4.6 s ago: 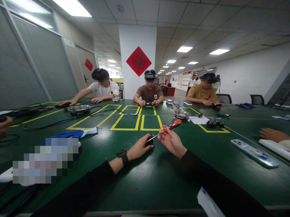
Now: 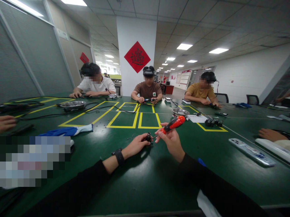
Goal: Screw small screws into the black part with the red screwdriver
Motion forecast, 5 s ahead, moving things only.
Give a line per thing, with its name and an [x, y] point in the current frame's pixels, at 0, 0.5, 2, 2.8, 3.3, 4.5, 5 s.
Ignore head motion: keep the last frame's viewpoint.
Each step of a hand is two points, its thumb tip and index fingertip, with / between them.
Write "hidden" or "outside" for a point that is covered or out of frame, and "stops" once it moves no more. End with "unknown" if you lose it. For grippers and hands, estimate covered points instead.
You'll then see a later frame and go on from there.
right hand: [161, 132]/[162, 125] [161, 132]/[163, 127] [162, 131]/[164, 126] [162, 131]/[161, 125] [166, 129]/[164, 124] [165, 130]/[167, 129] [161, 133]/[163, 128]

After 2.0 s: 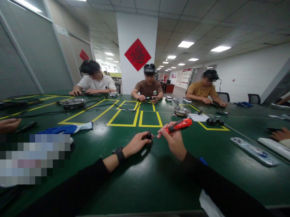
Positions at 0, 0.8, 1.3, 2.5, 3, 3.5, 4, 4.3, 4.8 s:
red and black screwdriver: [174, 128] [169, 124] [172, 126] [175, 128] [173, 130] [175, 131] [175, 136] stops
right hand: [163, 129]/[166, 124] [163, 130]/[163, 124] [168, 127]/[166, 122] [167, 128]/[170, 128] [163, 131]/[165, 126] [164, 131]/[165, 132] [161, 133]/[161, 139] stops

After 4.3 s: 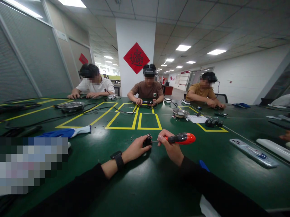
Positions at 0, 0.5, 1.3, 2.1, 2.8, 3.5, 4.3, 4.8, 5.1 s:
red and black screwdriver: [174, 139] [176, 139] [176, 144] [174, 151] [176, 144] [174, 140] [168, 126] stops
right hand: [160, 135]/[160, 142] [162, 134]/[162, 141] [161, 140]/[161, 146] [157, 146]/[160, 152] [161, 139]/[161, 146] [160, 136]/[161, 142] [164, 131]/[164, 123] [163, 132]/[164, 127] [162, 133]/[163, 126]

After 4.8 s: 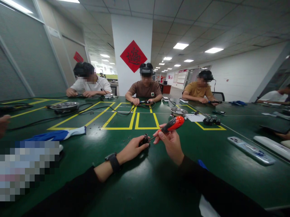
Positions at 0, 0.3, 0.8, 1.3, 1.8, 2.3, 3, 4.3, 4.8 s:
red and black screwdriver: [167, 128] [166, 128] [166, 123] [168, 132] [169, 129] [170, 141] [177, 140] [168, 135] [161, 136]
left hand: [150, 144]/[151, 140] [150, 145]/[151, 140] [150, 145]/[151, 141] [150, 145]/[151, 141] [150, 145]/[151, 141] [149, 146]/[151, 141] [149, 146]/[152, 138] [130, 131]/[128, 133] [132, 136]/[129, 136]
right hand: [160, 132]/[161, 127] [159, 133]/[160, 126] [163, 129]/[162, 124] [161, 133]/[161, 126] [163, 131]/[163, 123] [155, 138]/[155, 143] [164, 132]/[162, 141] [162, 131]/[161, 135] unknown

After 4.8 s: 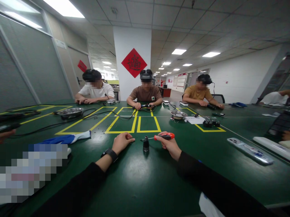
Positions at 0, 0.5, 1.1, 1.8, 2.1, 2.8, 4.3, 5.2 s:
red and black screwdriver: [162, 137] [155, 138] [160, 134] [156, 146] [156, 150] [156, 150] [156, 148] [170, 129]
left hand: [135, 139]/[131, 139] [135, 138]/[132, 139] [138, 138]/[139, 135] [140, 133]/[141, 139] [148, 143]/[149, 148] [146, 142]/[146, 148] [150, 149]/[151, 140] [150, 148]/[152, 138]

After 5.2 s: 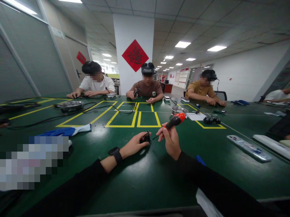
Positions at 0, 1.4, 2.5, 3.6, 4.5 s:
red and black screwdriver: [170, 125] [167, 128] [165, 121] [169, 127] [164, 125]
left hand: [149, 142]/[152, 133] [150, 142]/[151, 139] [150, 142]/[152, 138] stops
right hand: [164, 128]/[163, 126] [159, 133]/[158, 129] [160, 129]/[160, 122] [161, 129]/[163, 126] [159, 132]/[160, 125]

